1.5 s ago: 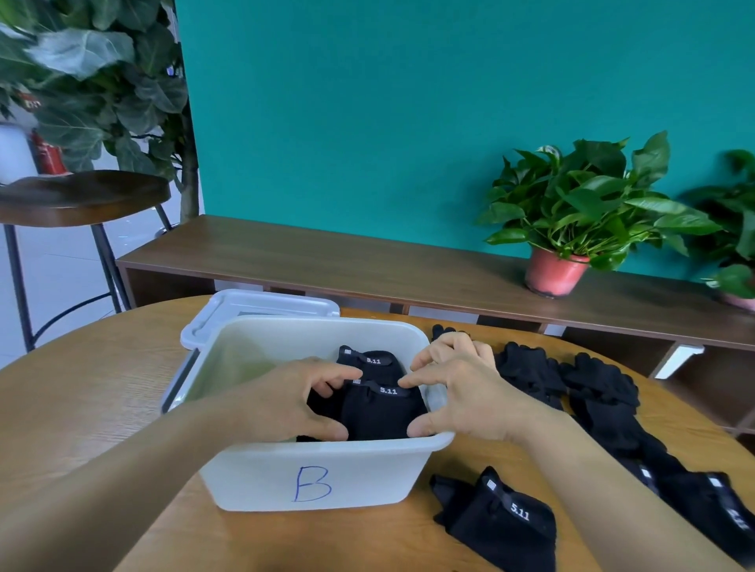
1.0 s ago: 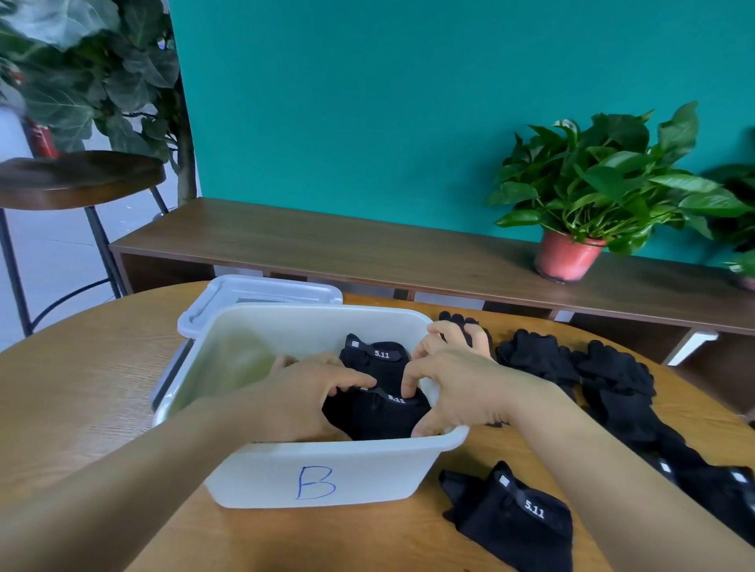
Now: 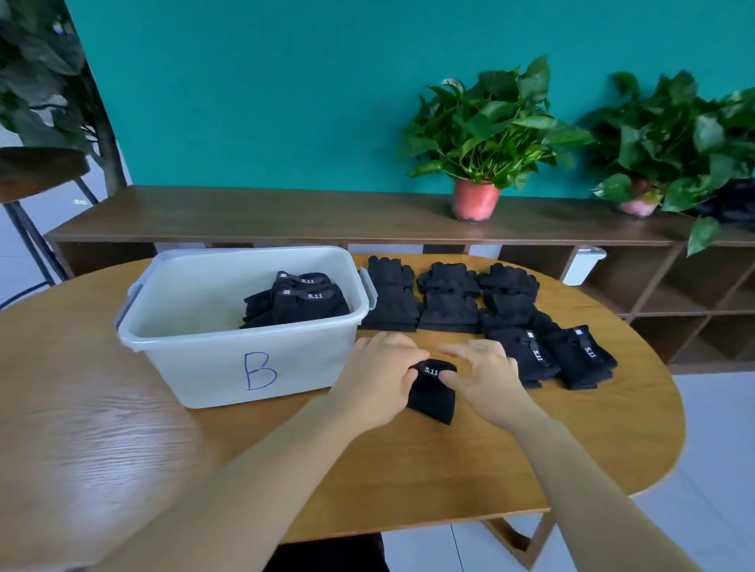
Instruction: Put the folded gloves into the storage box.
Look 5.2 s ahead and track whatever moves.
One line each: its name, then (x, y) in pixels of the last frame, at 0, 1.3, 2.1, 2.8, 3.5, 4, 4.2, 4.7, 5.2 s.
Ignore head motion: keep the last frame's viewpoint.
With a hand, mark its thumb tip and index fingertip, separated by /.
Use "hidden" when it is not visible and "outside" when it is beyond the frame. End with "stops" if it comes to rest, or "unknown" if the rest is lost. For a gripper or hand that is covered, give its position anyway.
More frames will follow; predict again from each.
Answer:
folded black 5.11 gloves: (432, 390) (386, 432) (390, 301) (305, 263) (303, 266) (306, 282) (304, 279) (310, 275) (310, 275)
left hand: (413, 359)/(431, 344) (350, 437)/(361, 410) (343, 307)/(362, 278) (274, 267)/(283, 246) (274, 266)/(286, 246) (283, 287)/(296, 268) (282, 282)/(294, 262) (317, 264)/(333, 247) (481, 320)/(501, 306)
right hand: (440, 368)/(436, 342) (410, 425)/(410, 395) (413, 298)/(411, 266) (332, 262)/(319, 244) (319, 272)/(318, 233) (319, 285)/(317, 260) (321, 283)/(318, 259) (380, 284)/(376, 267) (512, 341)/(511, 321)

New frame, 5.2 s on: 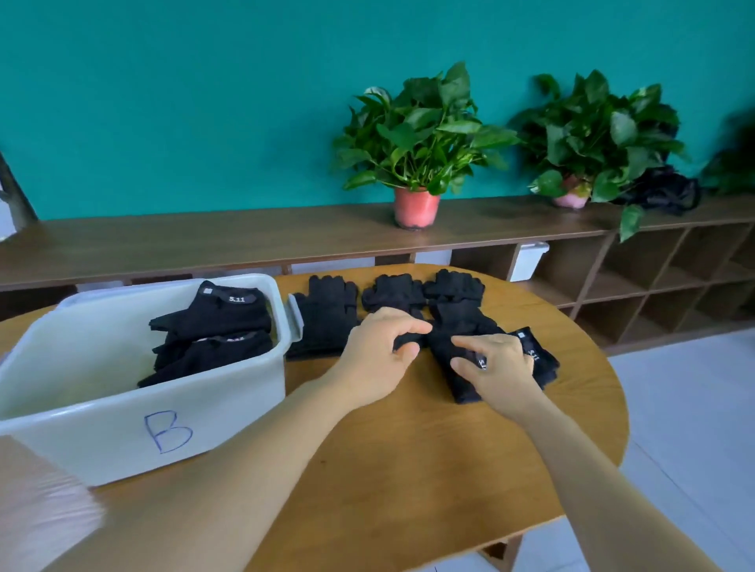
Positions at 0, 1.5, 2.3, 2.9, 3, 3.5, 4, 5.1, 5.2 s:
folded black 5.11 gloves: (461, 370) (405, 448) (355, 484) (333, 488) (336, 487) (341, 489) (316, 398) (212, 346) (216, 349)
folded black 5.11 gloves: (537, 356) (430, 393) (347, 411) stops
left hand: (413, 340)/(433, 323) (396, 443)/(399, 399) (312, 471)/(326, 435) (293, 492)/(293, 453) (303, 496)/(301, 454) (306, 504)/(303, 463) (273, 405)/(274, 361) (186, 363)/(209, 317) (192, 370)/(214, 321)
right hand: (452, 356)/(450, 334) (412, 423)/(426, 384) (381, 426)/(370, 382) (366, 466)/(387, 426) (363, 473)/(383, 438) (377, 480)/(380, 437) (357, 393)/(354, 354) (248, 341)/(216, 310) (247, 346)/(220, 318)

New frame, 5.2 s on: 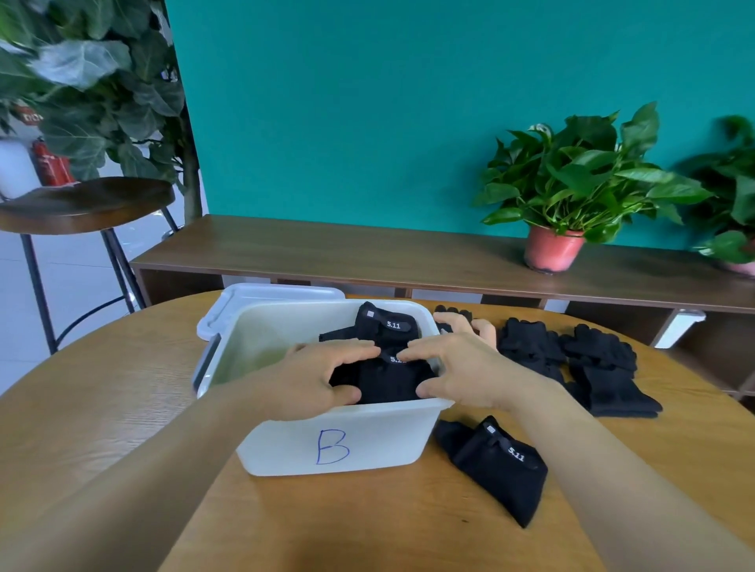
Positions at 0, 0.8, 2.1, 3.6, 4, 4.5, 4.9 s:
folded black 5.11 gloves: (499, 466) (499, 466) (494, 506) (477, 552) (509, 446) (402, 306) (391, 320)
left hand: (362, 394)/(381, 347) (377, 365)/(400, 336) (472, 510)/(481, 457) (433, 548)/(459, 497) (455, 433)/(488, 388) (369, 301)/(397, 274) (364, 313)/(375, 278)
right hand: (413, 381)/(389, 346) (443, 370)/(420, 351) (534, 517)/(499, 475) (508, 551)/(492, 497) (541, 448)/(534, 404) (433, 311)/(422, 286) (423, 318)/(426, 313)

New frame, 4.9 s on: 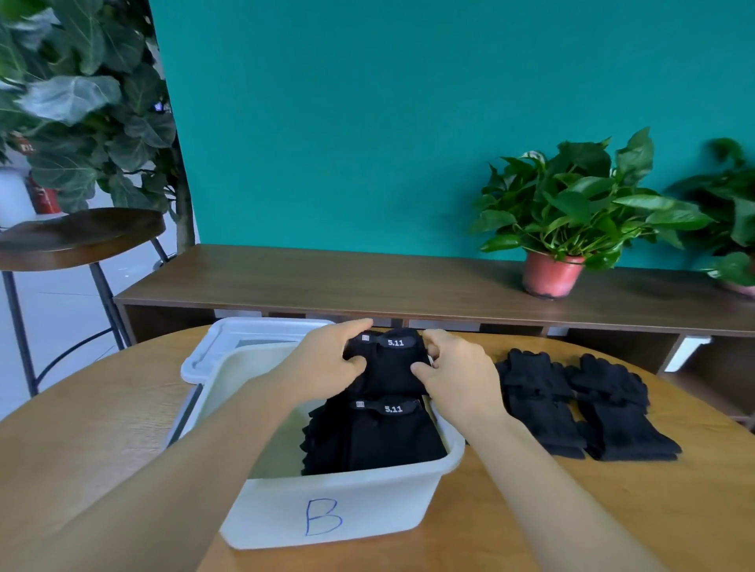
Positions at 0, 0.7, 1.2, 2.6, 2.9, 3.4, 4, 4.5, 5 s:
folded black 5.11 gloves: (387, 363) (313, 363) stops
folded plain black gloves: (476, 416) (476, 416) (476, 416) (476, 416) (476, 416) (476, 416) (468, 425) (464, 454) (476, 561)
folded plain black gloves: (460, 360) (460, 360) (460, 360) (460, 360) (460, 360) (460, 360) (458, 358) (453, 375) (465, 441)
left hand: (358, 357)/(369, 317) (367, 443)/(362, 362) (364, 459)/(363, 380) (285, 466)/(284, 375) (325, 426)/(323, 359) (490, 418)/(485, 371) (458, 382)/(453, 358) (453, 406)/(445, 384) (464, 498)/(456, 457)
right hand: (421, 361)/(424, 356) (365, 422)/(383, 362) (358, 435)/(380, 386) (323, 392)/(343, 361) (365, 401)/(374, 365) (508, 430)/(512, 397) (470, 380)/(471, 356) (467, 403)/(465, 382) (480, 494)/(477, 458)

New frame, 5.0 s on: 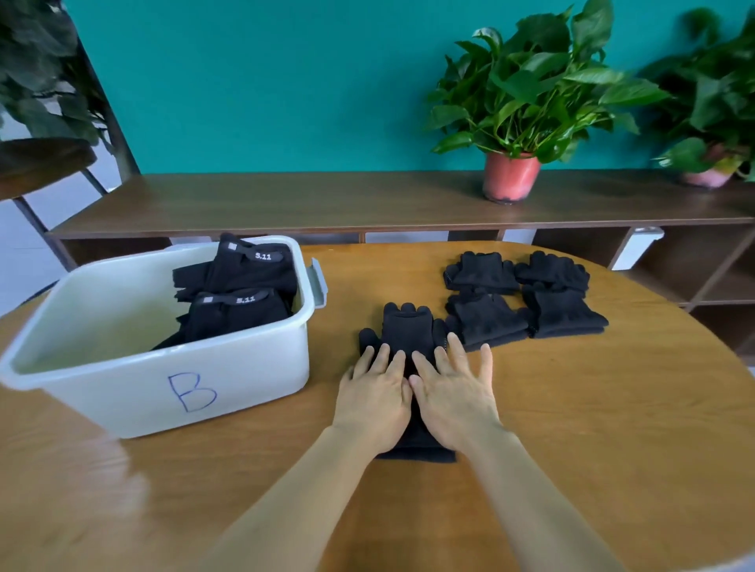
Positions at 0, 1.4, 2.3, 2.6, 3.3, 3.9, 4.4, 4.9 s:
folded plain black gloves: (415, 425) (341, 500) (298, 504) (302, 505) (329, 504) (324, 502) (328, 506) (350, 471)
folded plain black gloves: (407, 330) (385, 381) stops
left hand: (403, 375)/(399, 345) (318, 487)/(331, 441) (268, 499)/(254, 444) (270, 496)/(272, 464) (269, 510)/(273, 474) (272, 513)/(254, 467) (269, 508)/(252, 465) (257, 479)/(229, 399)
right hand: (416, 370)/(418, 343) (336, 470)/(347, 434) (273, 484)/(266, 420) (276, 508)/(263, 428) (268, 523)/(266, 470) (266, 526)/(259, 497) (270, 524)/(271, 493) (297, 479)/(283, 456)

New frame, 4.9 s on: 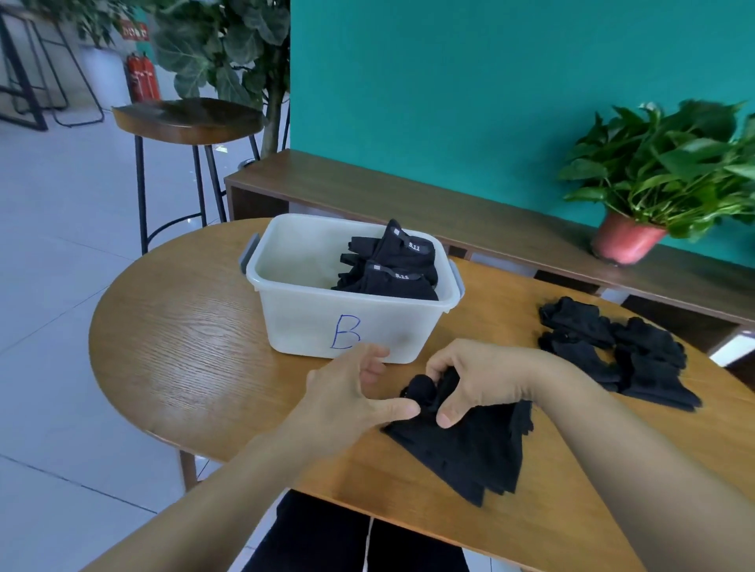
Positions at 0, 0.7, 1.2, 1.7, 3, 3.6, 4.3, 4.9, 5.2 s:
folded plain black gloves: (468, 434) (574, 325) (576, 243) (435, 196) (351, 310) (344, 314) (333, 294) (336, 311) (335, 310)
white storage box marked B: (350, 291) (356, 289) (362, 301) (370, 314) (349, 294) (349, 292) (360, 296) stops
left hand: (427, 406)/(393, 346) (347, 273)/(258, 249) unknown
right hand: (437, 422)/(429, 401) (549, 306)/(539, 287) (546, 229)/(544, 211) (419, 192)/(413, 178) (326, 312)/(313, 300) (317, 313)/(282, 296) (336, 270)/(316, 262) (337, 304)/(310, 300) (339, 295)/(311, 291)

